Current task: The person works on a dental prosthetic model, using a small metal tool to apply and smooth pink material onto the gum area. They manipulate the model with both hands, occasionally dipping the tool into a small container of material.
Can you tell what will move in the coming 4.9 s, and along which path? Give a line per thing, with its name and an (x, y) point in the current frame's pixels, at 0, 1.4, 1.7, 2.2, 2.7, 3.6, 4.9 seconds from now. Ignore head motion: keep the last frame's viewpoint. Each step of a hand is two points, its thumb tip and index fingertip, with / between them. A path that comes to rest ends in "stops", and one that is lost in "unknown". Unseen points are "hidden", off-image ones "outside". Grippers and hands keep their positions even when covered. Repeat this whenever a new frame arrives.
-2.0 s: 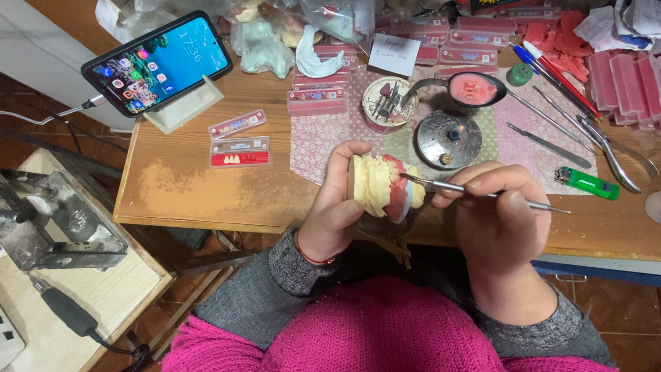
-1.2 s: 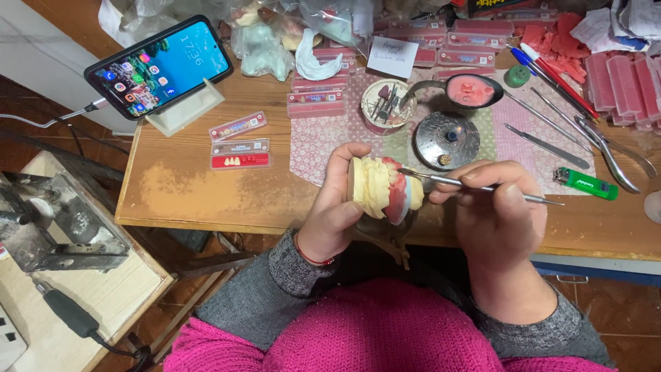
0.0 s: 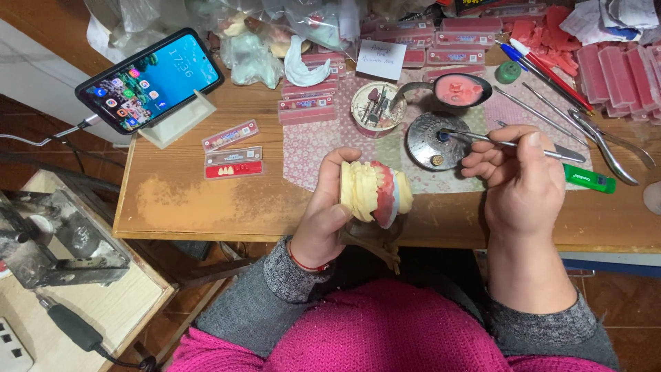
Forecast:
metal wax spatula: (508, 145) (508, 147) (520, 157) (468, 198) (472, 195) (463, 195) (466, 207)
right hand: (538, 134)/(500, 137) (535, 136)/(500, 140) (529, 148)/(503, 159) (483, 195)/(453, 200) (483, 195)/(453, 198) (478, 194)/(447, 195) (487, 209)/(450, 205)

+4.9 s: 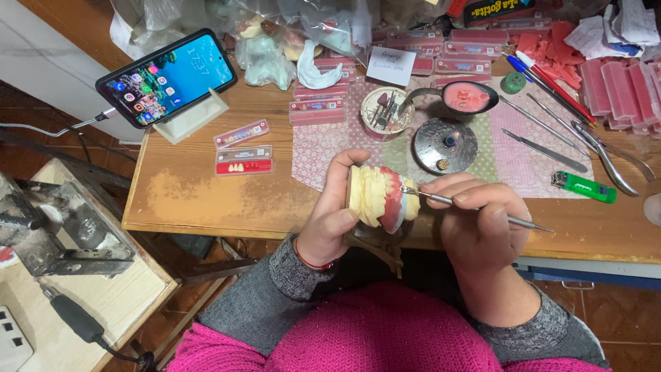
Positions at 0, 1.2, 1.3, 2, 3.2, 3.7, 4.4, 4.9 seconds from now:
metal wax spatula: (476, 210) (465, 225) (469, 224) (471, 213) (472, 216) (445, 237) (431, 242) (523, 202)
right hand: (497, 211)/(460, 208) (469, 226)/(448, 219) (472, 224)/(451, 217) (486, 222)/(456, 205) (487, 224)/(453, 208) (433, 243)/(428, 218) (412, 252)/(412, 223) (519, 187)/(493, 175)

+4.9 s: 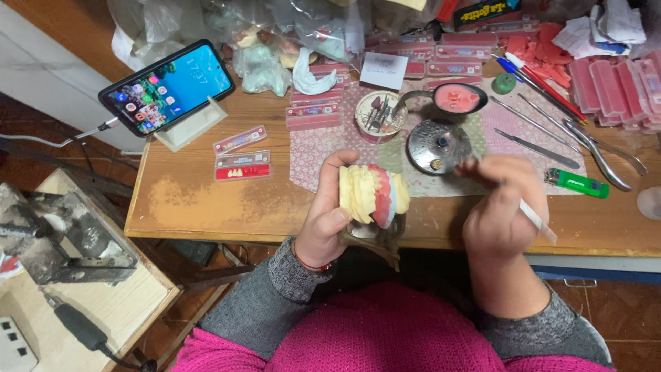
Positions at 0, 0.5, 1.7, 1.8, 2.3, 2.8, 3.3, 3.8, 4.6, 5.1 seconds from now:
metal wax spatula: (511, 199) (511, 162) (486, 193) (446, 209) (423, 241) (442, 232) (449, 223) (438, 218) (440, 238) (534, 140)
left hand: (346, 213)/(358, 155) (343, 214)/(353, 153) (343, 216)/(351, 153) (343, 217)/(351, 152) (348, 217)/(352, 152) (349, 217)/(351, 152) (344, 215)/(352, 153) (343, 215)/(351, 153) (344, 214)/(352, 151) (349, 216)/(344, 149)
right hand: (506, 185)/(481, 174) (513, 145)/(486, 144) (492, 183)/(464, 171) (462, 213)/(439, 192) (411, 236)/(402, 214) (428, 225)/(412, 208) (460, 233)/(425, 203) (442, 233)/(417, 196) (433, 253)/(421, 216) (525, 127)/(511, 120)

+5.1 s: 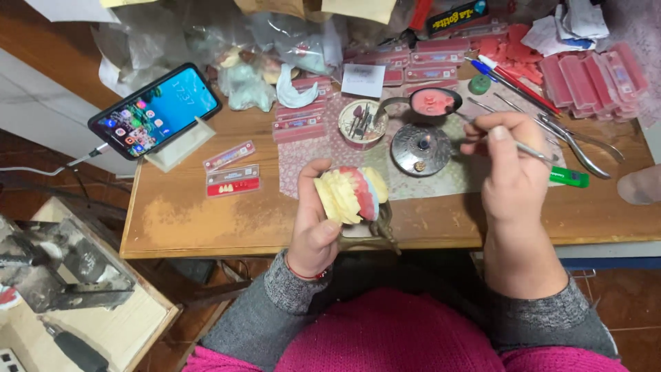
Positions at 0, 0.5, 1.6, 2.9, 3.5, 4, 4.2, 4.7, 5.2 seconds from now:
hinged dental model with pink wax gums: (352, 195) (350, 208) (349, 207) (349, 213) (349, 214) (364, 198) (364, 196) (354, 195) (351, 196)
metal wax spatula: (508, 139) (422, 203) (393, 188) (409, 198) (407, 199) (482, 169) (478, 166) (421, 226) (399, 231)
left hand: (336, 221)/(330, 159) (385, 241)/(312, 198) (351, 235)/(338, 172) (337, 199)/(357, 173) (340, 202)/(359, 178) (345, 173)/(363, 156) (333, 157)/(359, 147) (362, 192)/(356, 143) (350, 195)/(361, 157)
right hand: (499, 128)/(486, 122) (374, 260)/(413, 206) (363, 233)/(390, 198) (378, 240)/(397, 205) (377, 238)/(390, 201) (477, 157)/(465, 149) (476, 157)/(460, 147) (396, 214)/(424, 213) (369, 211)/(389, 215)

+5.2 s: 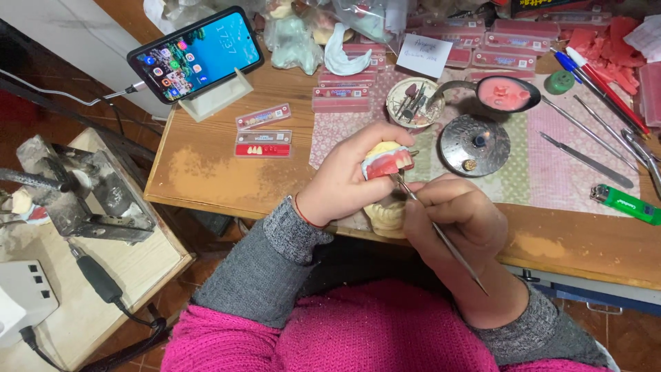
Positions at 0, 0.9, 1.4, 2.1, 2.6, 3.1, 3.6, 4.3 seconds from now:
hinged dental model with pink wax gums: (388, 184) (388, 184) (388, 185) (389, 209) (382, 204) (382, 207) (388, 201) (390, 196)
metal wax spatula: (439, 232) (430, 236) (437, 241) (379, 139) (399, 169) (366, 171) (343, 164) (584, 92)
left hand: (388, 182)/(408, 143) (389, 181)/(408, 145) (389, 182)/(406, 145) (384, 187)/(391, 156) (380, 190)/(379, 137) (383, 188)/(386, 138) (382, 183)/(387, 157) (389, 203)/(397, 138)
right hand: (408, 204)/(431, 213) (399, 208)/(409, 221) (397, 205)/(428, 219) (362, 188)/(374, 159) (382, 196)/(387, 179) (377, 189)/(340, 179) (355, 180)/(339, 165) (528, 82)/(574, 79)

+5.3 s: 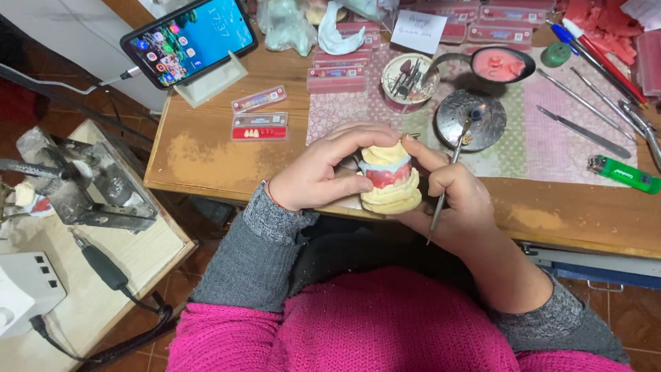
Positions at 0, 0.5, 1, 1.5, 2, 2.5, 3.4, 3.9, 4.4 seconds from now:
hinged dental model with pink wax gums: (389, 179) (389, 179) (387, 180) (394, 176) (398, 172) (402, 177) (408, 177) stops
metal wax spatula: (448, 181) (450, 185) (447, 188) (456, 180) (520, 165) (527, 156) stops
left hand: (372, 187)/(391, 139) (375, 189)/(395, 140) (371, 170)/(393, 142) (379, 170)/(401, 135) (363, 133)/(384, 112) (404, 169)/(406, 123) stops
right hand: (388, 210)/(437, 187) (388, 205)/(439, 189) (392, 204)/(438, 191) (406, 200)/(449, 185) (534, 152)/(502, 137) (522, 142)/(521, 134) (529, 145)/(516, 141) (525, 146)/(516, 140) (523, 148)/(515, 141)

